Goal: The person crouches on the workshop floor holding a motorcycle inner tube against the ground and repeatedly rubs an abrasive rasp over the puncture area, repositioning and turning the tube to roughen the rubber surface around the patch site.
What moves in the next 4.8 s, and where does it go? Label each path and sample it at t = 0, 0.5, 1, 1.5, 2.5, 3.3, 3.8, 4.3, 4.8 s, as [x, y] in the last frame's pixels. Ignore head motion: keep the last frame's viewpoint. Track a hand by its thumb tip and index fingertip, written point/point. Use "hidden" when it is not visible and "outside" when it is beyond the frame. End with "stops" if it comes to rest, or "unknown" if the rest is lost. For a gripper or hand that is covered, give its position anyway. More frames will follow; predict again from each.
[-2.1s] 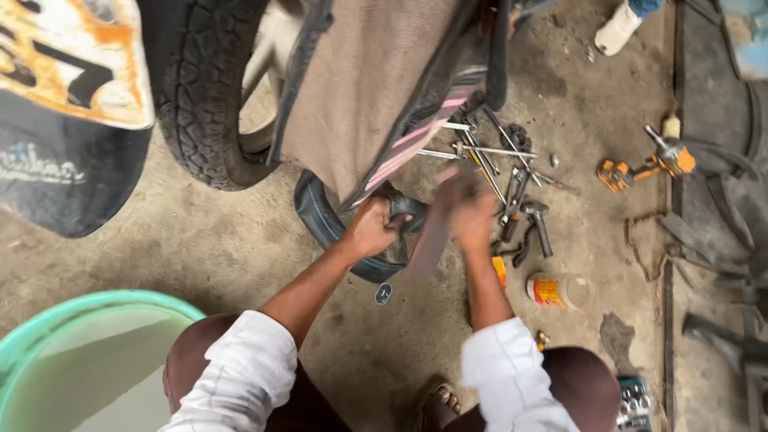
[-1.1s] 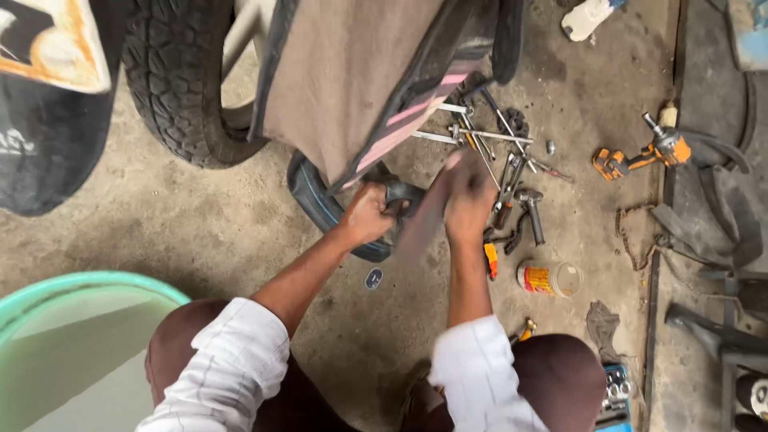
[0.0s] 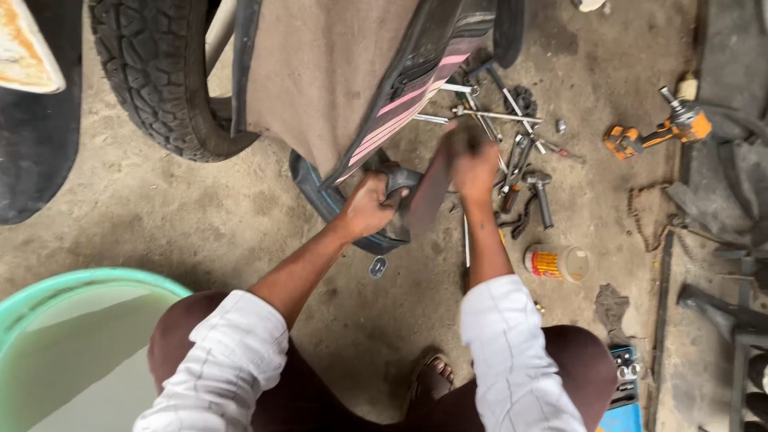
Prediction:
black rubber inner tube with blue stripe: [328, 202] [333, 197] [398, 204] [400, 195] [326, 197] stops
flat reddish-brown abrasive rasp: [433, 184] [445, 234] [445, 262] [430, 269] [420, 225] [419, 197] [423, 213] [421, 213] [422, 221]
left hand: [405, 190]/[385, 196] [417, 226]/[430, 200] [400, 250]/[364, 228] [410, 223]/[399, 202] [396, 205]/[396, 199] [402, 211]/[404, 209] [398, 202]/[409, 200] [402, 203]/[400, 202] [398, 207]/[399, 202]
right hand: [447, 151]/[441, 142] [446, 179]/[446, 162] [432, 210]/[426, 220] [431, 215]/[414, 206] [438, 147]/[428, 144] [431, 141]/[425, 134] [438, 154]/[431, 152] [440, 142]/[442, 140] [441, 167]/[429, 158]

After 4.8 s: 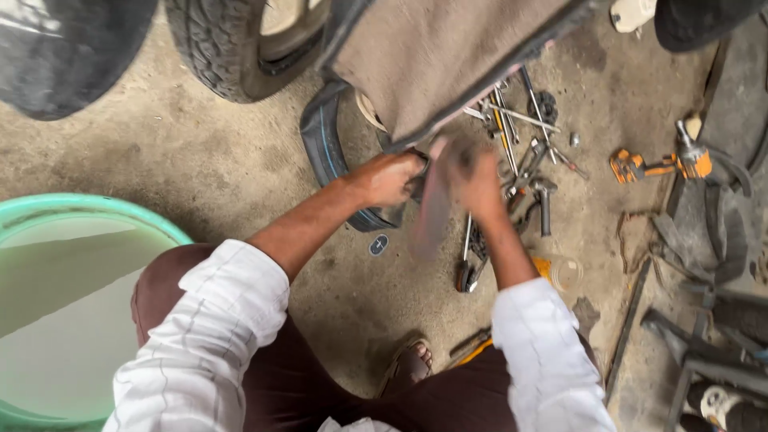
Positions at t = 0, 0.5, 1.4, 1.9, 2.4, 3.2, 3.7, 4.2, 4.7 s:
black rubber inner tube with blue stripe: [330, 163] [330, 162] [334, 161] [341, 155] [339, 159] [338, 160] [344, 147] [424, 172] [386, 190]
flat reddish-brown abrasive rasp: [433, 204] [438, 213] [483, 161] [465, 197] [452, 207] [450, 199] [466, 171] [477, 241] [430, 238]
left hand: [407, 186]/[409, 181] [406, 194]/[411, 186] [411, 188]/[417, 181] [412, 179]/[423, 175] [437, 168]/[446, 165] [432, 168]/[431, 172] [414, 164]/[419, 161] [408, 191]/[430, 184] [403, 224]/[396, 216]
right hand: [463, 152]/[452, 140] [468, 131]/[462, 126] [486, 115]/[486, 118] [486, 140]/[480, 122] [489, 122]/[487, 118] [484, 122]/[496, 120] [504, 127]/[519, 116] [470, 167]/[457, 150] [425, 194]/[414, 198]

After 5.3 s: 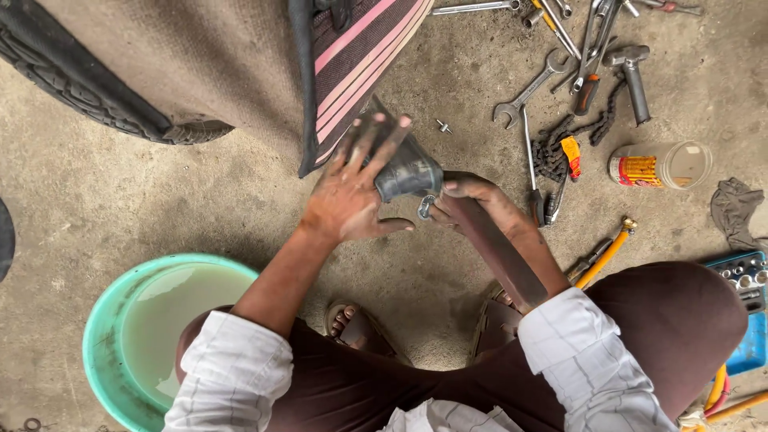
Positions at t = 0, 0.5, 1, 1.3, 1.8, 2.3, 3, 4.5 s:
black rubber inner tube with blue stripe: [406, 170] [403, 155] [379, 142] [297, 172] [305, 175] [302, 172] [317, 185] [317, 182]
flat reddish-brown abrasive rasp: [492, 248] [427, 257] [420, 172] [439, 138] [438, 139] [443, 164] [454, 154] [423, 193]
left hand: [408, 235]/[380, 186] [421, 175]/[431, 158] [400, 155]/[408, 148] [398, 153]/[385, 161] [392, 158]/[394, 155] [398, 170]/[396, 162] [406, 187]/[408, 171] [406, 166]/[398, 164]
right hand: [447, 187]/[426, 188] [405, 205]/[407, 182] [413, 99]/[413, 99] [448, 76]/[445, 43] [443, 66]/[433, 49] [440, 57]/[436, 46] [442, 86]/[452, 44] [449, 81]/[474, 16]

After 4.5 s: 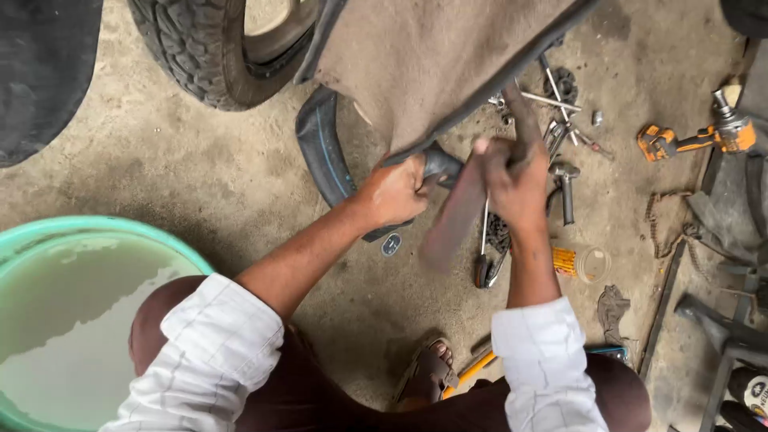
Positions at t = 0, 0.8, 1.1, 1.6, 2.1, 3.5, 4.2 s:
black rubber inner tube with blue stripe: [332, 180] [327, 169] [329, 174] [335, 166] [325, 172] [375, 189] [412, 193]
flat reddish-brown abrasive rasp: [457, 210] [470, 159] [479, 157] [463, 183] [440, 210] [493, 246] [493, 246]
left hand: [421, 188]/[415, 184] [424, 170]/[405, 169] [423, 182]/[422, 174] [415, 192]/[429, 181] [411, 192]/[412, 187] [374, 235]/[373, 200] [401, 234]/[394, 193]
right hand: [496, 124]/[526, 82] [502, 115]/[514, 93] [515, 91]/[535, 61] [502, 134]/[520, 97] [467, 137]/[483, 99] [393, 218]/[393, 180] [424, 219]/[419, 205]

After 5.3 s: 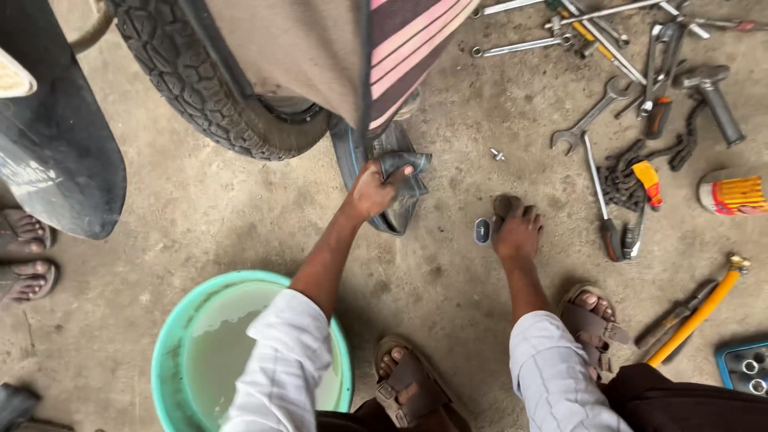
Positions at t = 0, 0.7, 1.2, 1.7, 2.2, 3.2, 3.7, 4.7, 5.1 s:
black rubber inner tube with blue stripe: [391, 168] [399, 156] [404, 145] [358, 171] [355, 170] [361, 182] [362, 178] stops
flat reddish-brown abrasive rasp: [505, 216] [457, 164] [451, 137] [473, 119] [476, 130] [452, 165] [480, 147] [457, 196] [481, 135]
left hand: [412, 170]/[413, 166] [422, 176]/[430, 166] [422, 166]/[429, 147] [438, 168]/[447, 157] [445, 161]/[448, 150] [437, 173]/[441, 165] [434, 182]/[442, 169] [427, 166]/[451, 153] [432, 157]/[452, 140]
right hand: [497, 216]/[519, 202] [444, 119]/[441, 103] [454, 86]/[453, 68] [480, 68]/[482, 59] [493, 72]/[497, 60] [470, 107]/[468, 65] [475, 89]/[477, 82] [490, 91]/[480, 80] [507, 66]/[498, 57]

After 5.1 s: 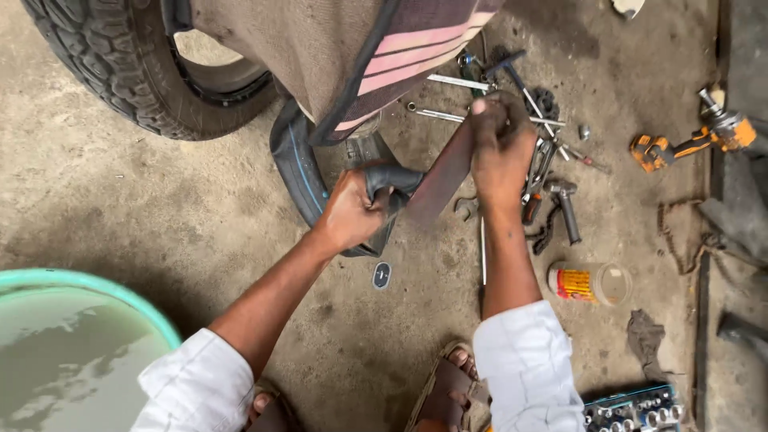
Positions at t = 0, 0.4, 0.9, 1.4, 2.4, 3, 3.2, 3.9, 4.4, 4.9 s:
black rubber inner tube with blue stripe: [308, 190] [308, 186] [315, 189] [313, 192] [319, 200] [325, 195] [319, 190] [315, 197] stops
flat reddish-brown abrasive rasp: [446, 172] [464, 189] [420, 207] [409, 220] [417, 207] [415, 206] [430, 200] [448, 216] [452, 188] [447, 181]
left hand: [386, 186]/[409, 174] [395, 189]/[404, 178] [395, 189]/[395, 194] [390, 186]/[400, 181] [397, 179]/[397, 184] [394, 184]/[402, 179] [395, 180]/[378, 206] [397, 197]/[402, 182] [391, 206]/[406, 189] [391, 211]/[399, 198]
right hand: [469, 119]/[463, 109] [504, 124]/[524, 119] [440, 128]/[429, 124] [427, 135]/[415, 124] [432, 133]/[423, 127] [441, 122]/[439, 111] [442, 117]/[439, 112] [442, 141]/[436, 138] [449, 131]/[441, 132] [460, 132]/[450, 128]

